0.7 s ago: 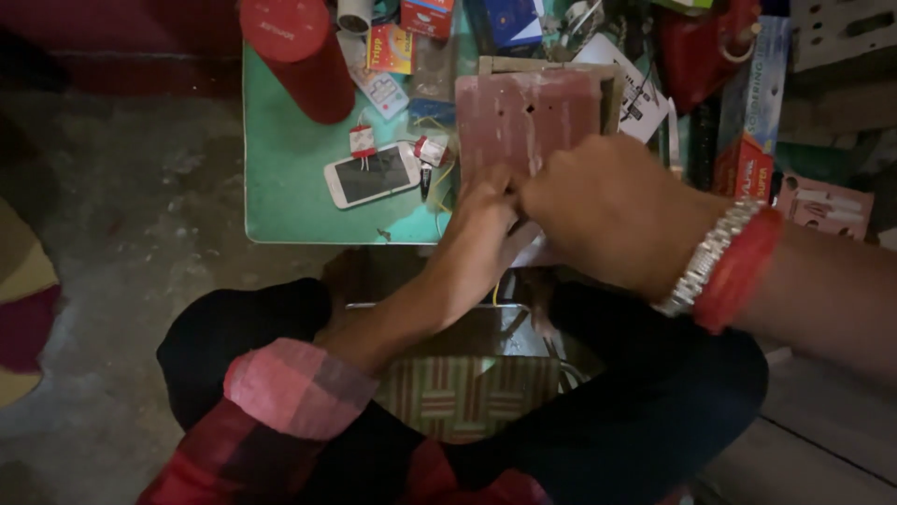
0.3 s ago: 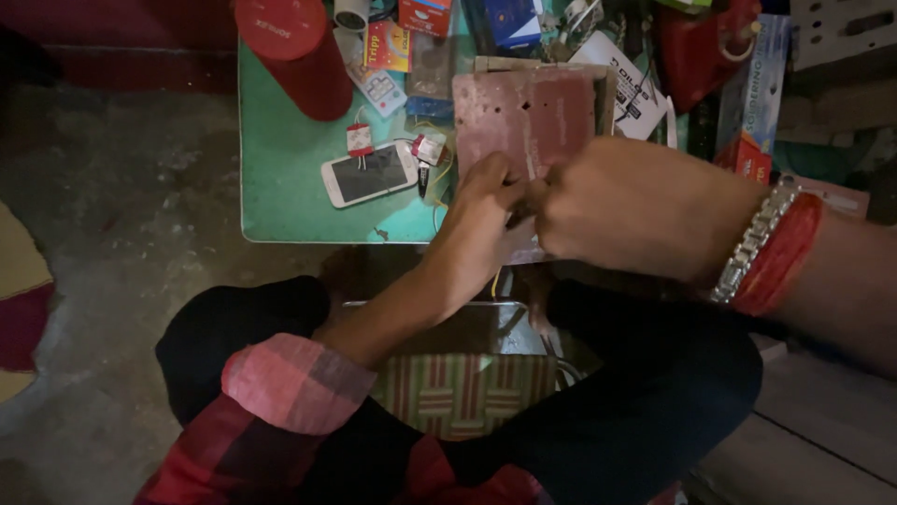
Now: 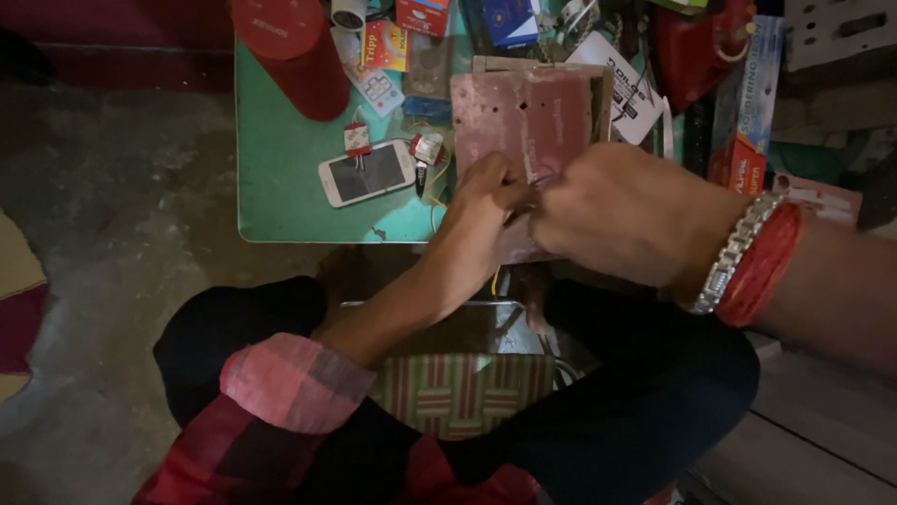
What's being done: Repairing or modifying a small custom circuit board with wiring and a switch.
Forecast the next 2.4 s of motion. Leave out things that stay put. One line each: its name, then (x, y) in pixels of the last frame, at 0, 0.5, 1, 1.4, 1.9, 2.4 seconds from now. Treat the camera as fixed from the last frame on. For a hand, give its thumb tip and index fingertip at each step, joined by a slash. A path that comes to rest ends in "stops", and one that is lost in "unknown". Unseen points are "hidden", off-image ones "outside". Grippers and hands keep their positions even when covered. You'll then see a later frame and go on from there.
small metal-tipped hand tool: (544, 182) (541, 188) (541, 197) (540, 204) (547, 184) (559, 210)
left hand: (525, 222)/(533, 205) (541, 217)/(543, 192) (534, 213)/(528, 199) (538, 207)/(534, 191) (529, 211)/(542, 191) (542, 222)/(551, 189)
right hand: (576, 225)/(608, 223) (567, 200)/(589, 192) (567, 209)/(584, 205) (560, 198)/(548, 197) (589, 204)/(588, 195) (602, 211)/(614, 196)

